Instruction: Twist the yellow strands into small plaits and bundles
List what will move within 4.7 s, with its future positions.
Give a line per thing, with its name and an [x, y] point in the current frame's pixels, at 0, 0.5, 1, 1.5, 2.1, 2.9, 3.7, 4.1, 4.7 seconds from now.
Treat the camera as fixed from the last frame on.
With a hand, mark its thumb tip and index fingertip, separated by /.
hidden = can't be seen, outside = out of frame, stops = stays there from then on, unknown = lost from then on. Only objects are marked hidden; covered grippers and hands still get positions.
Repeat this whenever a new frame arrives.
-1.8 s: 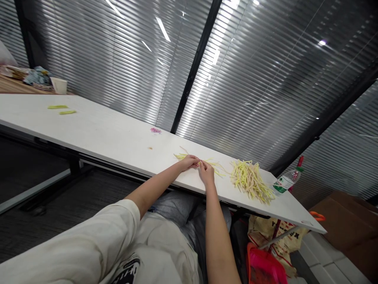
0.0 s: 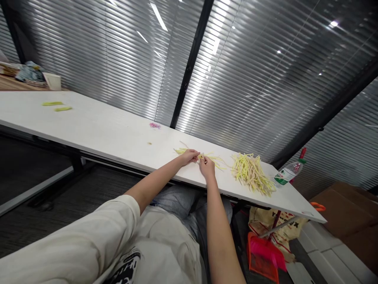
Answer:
right hand: [202, 158]/[200, 159] [202, 159]/[200, 160] [202, 158]/[199, 159] [201, 159]/[198, 159] [200, 159]/[198, 162] [201, 159]/[199, 160] [199, 157]/[196, 155] [198, 157]/[196, 154] [198, 157]/[202, 151]

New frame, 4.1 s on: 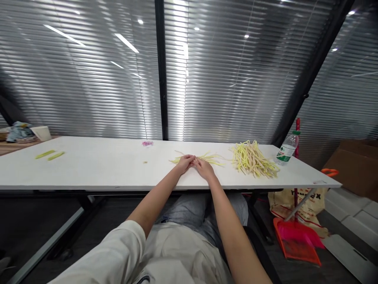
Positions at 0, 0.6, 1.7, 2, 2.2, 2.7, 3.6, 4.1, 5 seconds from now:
left hand: [196, 156]/[195, 158] [196, 157]/[195, 158] [195, 155]/[193, 156] [195, 156]/[194, 156] [195, 156]/[194, 156] [198, 159]/[196, 160] [186, 150]/[185, 151] [180, 148]/[184, 150] [196, 155]/[195, 158]
right hand: [195, 162]/[193, 159] [195, 161]/[198, 154] [196, 162]/[193, 161] [197, 162]/[194, 163] [197, 162]/[195, 163] [197, 161]/[194, 160] [201, 163]/[202, 157] [211, 157]/[210, 152] [212, 158]/[208, 155]

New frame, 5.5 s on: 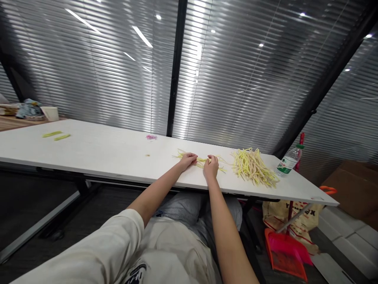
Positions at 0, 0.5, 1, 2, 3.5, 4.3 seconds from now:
left hand: [199, 156]/[197, 157] [201, 158]/[199, 159] [200, 158]/[198, 158] [202, 164]/[203, 164] [201, 160]/[201, 161] [200, 164]/[202, 165]
right hand: [210, 160]/[208, 156] [206, 160]/[203, 159] [207, 160]/[203, 157] [221, 161]/[221, 153] [210, 160]/[214, 153] [210, 159]/[208, 157]

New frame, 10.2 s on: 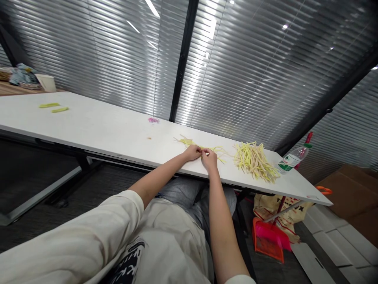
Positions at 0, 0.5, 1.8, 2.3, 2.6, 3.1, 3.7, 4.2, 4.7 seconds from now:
left hand: [202, 153]/[203, 155] [202, 153]/[202, 154] [202, 149]/[203, 150] [201, 145]/[201, 147] [202, 149]/[203, 150] [203, 150]/[203, 152] [204, 152]/[203, 153] [203, 149]/[203, 151] [202, 148]/[202, 151]
right hand: [204, 151]/[201, 151] [209, 150]/[206, 147] [220, 150]/[240, 153] [214, 149]/[219, 144] unknown

